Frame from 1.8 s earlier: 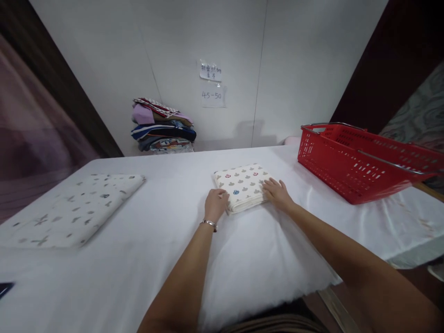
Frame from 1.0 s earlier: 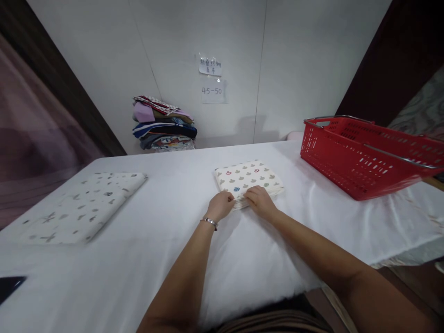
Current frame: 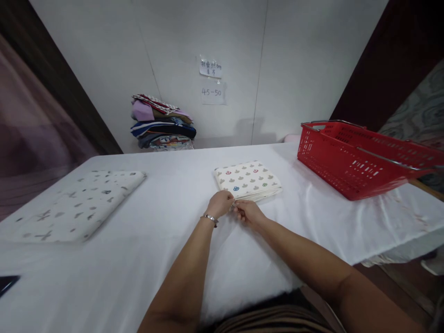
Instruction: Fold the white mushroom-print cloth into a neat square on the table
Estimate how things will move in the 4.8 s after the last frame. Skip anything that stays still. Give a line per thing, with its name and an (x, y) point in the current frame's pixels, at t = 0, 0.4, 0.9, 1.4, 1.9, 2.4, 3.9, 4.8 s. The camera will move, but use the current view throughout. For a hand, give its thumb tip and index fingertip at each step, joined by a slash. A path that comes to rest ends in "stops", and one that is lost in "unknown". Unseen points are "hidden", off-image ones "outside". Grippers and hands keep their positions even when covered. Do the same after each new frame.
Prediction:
right hand: (235, 204)/(234, 206) (235, 204)/(236, 205) (231, 206)/(231, 207) (232, 204)/(233, 206) (232, 205)/(234, 207) (240, 208)/(234, 204) (238, 205)/(235, 206) (277, 180)/(278, 186)

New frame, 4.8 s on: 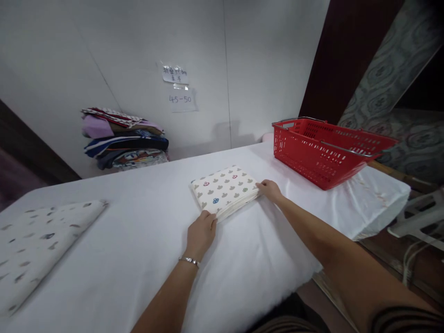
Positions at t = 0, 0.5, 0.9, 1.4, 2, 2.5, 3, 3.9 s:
white mushroom-print cloth: (225, 191) (225, 190) (225, 190) (225, 190) (226, 188) (225, 189) (225, 193) (242, 205)
left hand: (215, 219)/(216, 220) (214, 219)/(217, 218) (215, 219)/(217, 220) (216, 219)/(217, 218) (225, 208)/(225, 212) (222, 214)/(226, 214) unknown
right hand: (258, 183)/(260, 189) (260, 191)/(258, 185) (262, 189)/(259, 187) (260, 190)/(256, 186) (245, 196)/(242, 198) (246, 198)/(245, 202) (243, 184)/(246, 175) (248, 189)/(246, 179)

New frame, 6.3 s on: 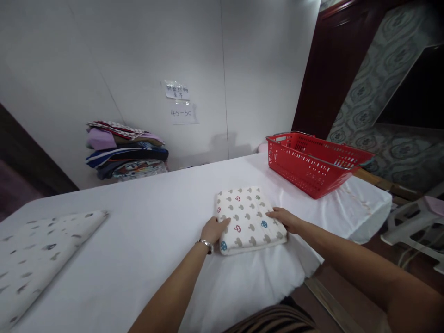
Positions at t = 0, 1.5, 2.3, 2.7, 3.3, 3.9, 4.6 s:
white mushroom-print cloth: (248, 217) (222, 211) stops
left hand: (229, 219)/(221, 223) (201, 210)/(195, 209) (208, 241)/(209, 233) stops
right hand: (266, 215)/(264, 213) (242, 201)/(245, 197) (256, 221)/(256, 222) (256, 220)/(255, 221) (260, 218)/(259, 220) (258, 219)/(258, 221) (249, 212)/(249, 214)

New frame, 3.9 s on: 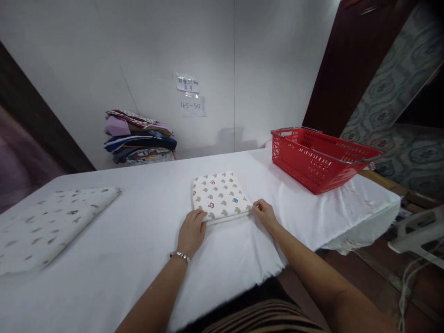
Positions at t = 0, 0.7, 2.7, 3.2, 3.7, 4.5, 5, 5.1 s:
white mushroom-print cloth: (219, 196) (218, 196) (210, 201) stops
right hand: (255, 207)/(254, 208) (246, 200)/(247, 202) (241, 191)/(240, 186) (238, 196)/(238, 188) (229, 206)/(227, 207) (229, 210)/(228, 214) (228, 213)/(225, 215) (228, 214)/(225, 215)

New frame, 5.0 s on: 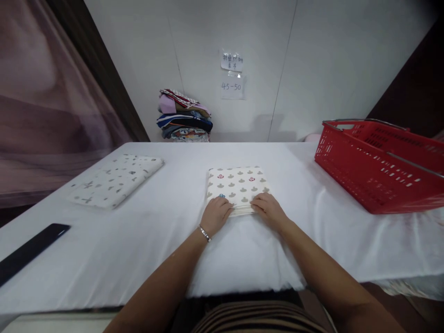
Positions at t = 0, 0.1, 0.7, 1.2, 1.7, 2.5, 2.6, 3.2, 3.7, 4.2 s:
left hand: (232, 208)/(233, 207) (232, 207)/(232, 207) (228, 209)/(229, 209) (237, 209)/(237, 206) (238, 209)/(240, 211) (239, 212)/(240, 210) (239, 212)/(241, 210) (239, 213)/(241, 211) (232, 216)/(236, 213) (212, 218)/(209, 209)
right hand: (253, 206)/(249, 206) (252, 206)/(249, 206) (254, 207)/(251, 208) (253, 207)/(249, 206) (252, 208)/(249, 209) (279, 202)/(274, 198) (276, 206)/(273, 198) (277, 205)/(273, 199) (249, 207)/(249, 195) (250, 207)/(249, 196)

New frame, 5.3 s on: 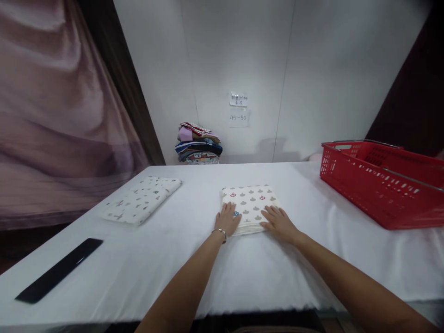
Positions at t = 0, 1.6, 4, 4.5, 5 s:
left hand: (239, 215)/(236, 205) (235, 188)/(229, 182) unknown
right hand: (262, 222)/(260, 212) (264, 189)/(266, 180) (277, 210)/(277, 211) (276, 197)/(273, 196) (269, 206)/(273, 205)

